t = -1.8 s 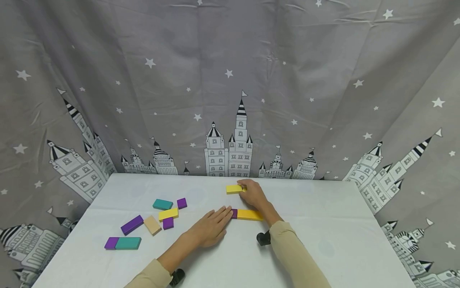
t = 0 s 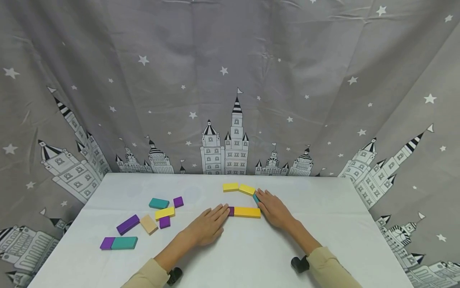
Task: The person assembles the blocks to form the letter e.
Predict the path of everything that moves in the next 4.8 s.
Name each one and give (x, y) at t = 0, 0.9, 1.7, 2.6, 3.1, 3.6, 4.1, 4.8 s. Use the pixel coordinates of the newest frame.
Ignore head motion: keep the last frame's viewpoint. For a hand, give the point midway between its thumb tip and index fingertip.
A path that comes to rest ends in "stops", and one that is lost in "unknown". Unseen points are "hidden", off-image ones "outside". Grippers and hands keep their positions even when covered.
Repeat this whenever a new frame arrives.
yellow rectangular block: (165, 213) (165, 213) (165, 213) (168, 212) (167, 212) (166, 213) (166, 211) (188, 203)
left hand: (219, 219) (219, 219) (218, 213) (164, 206) (162, 211) (158, 213) (159, 212) (181, 202)

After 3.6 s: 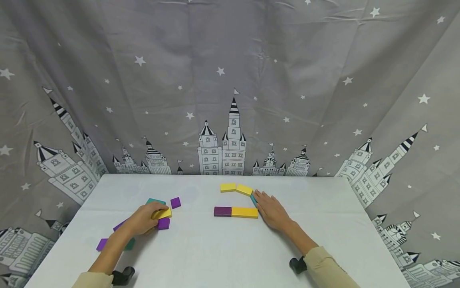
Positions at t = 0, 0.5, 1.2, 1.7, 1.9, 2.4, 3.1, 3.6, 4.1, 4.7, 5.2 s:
yellow rectangular block: (163, 214) (163, 212) (185, 204) (198, 201) (203, 199) (211, 196) stops
left hand: (156, 214) (156, 212) (178, 203) (190, 201) (195, 199) (203, 195) (206, 193) (206, 193) (205, 193) (205, 191) (196, 191)

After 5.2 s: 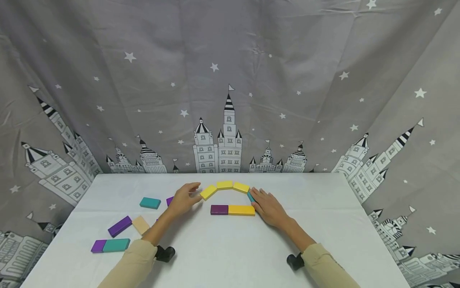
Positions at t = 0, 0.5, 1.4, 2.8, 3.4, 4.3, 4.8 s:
teal rectangular block: (150, 203) (150, 203) (151, 202) (200, 207) stops
left hand: (192, 190) (155, 195) (142, 201) (190, 205) (191, 206) (190, 204) (186, 201)

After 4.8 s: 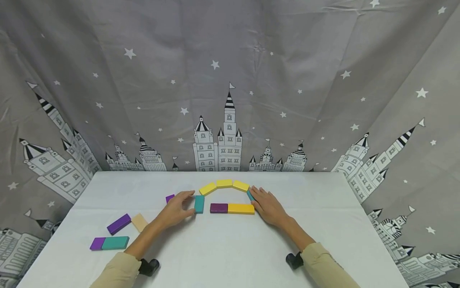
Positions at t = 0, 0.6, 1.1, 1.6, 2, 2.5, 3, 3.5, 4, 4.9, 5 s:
small purple square block: (170, 198) (171, 199) (178, 197) (199, 200) (205, 203) (205, 205) stops
left hand: (185, 200) (162, 198) (170, 197) (189, 200) (196, 203) (197, 204) stops

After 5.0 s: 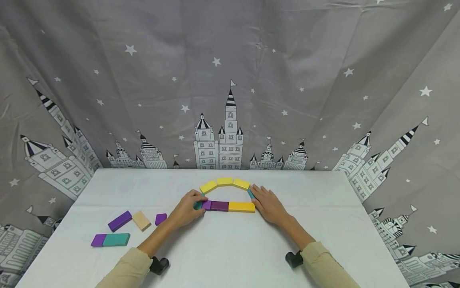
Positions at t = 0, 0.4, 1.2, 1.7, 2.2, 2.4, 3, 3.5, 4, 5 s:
plain wooden block: (142, 221) (142, 221) (142, 221) (142, 221) (142, 221) (142, 221) (142, 221) (142, 219) (167, 214) (196, 221)
left hand: (198, 204) (198, 204) (164, 198) (136, 211) (134, 221) (133, 222) (132, 222) (133, 219) (157, 215) (186, 221)

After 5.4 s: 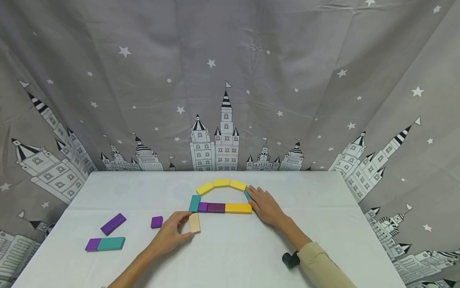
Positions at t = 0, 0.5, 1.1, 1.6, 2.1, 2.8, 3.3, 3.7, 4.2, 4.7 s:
teal rectangular block: (111, 244) (111, 244) (111, 244) (111, 244) (111, 244) (111, 244) (116, 243) (118, 240) (120, 238) (145, 230)
left hand: (185, 222) (185, 222) (185, 222) (165, 220) (123, 234) (101, 244) (109, 241) (107, 241) (110, 239) (136, 232)

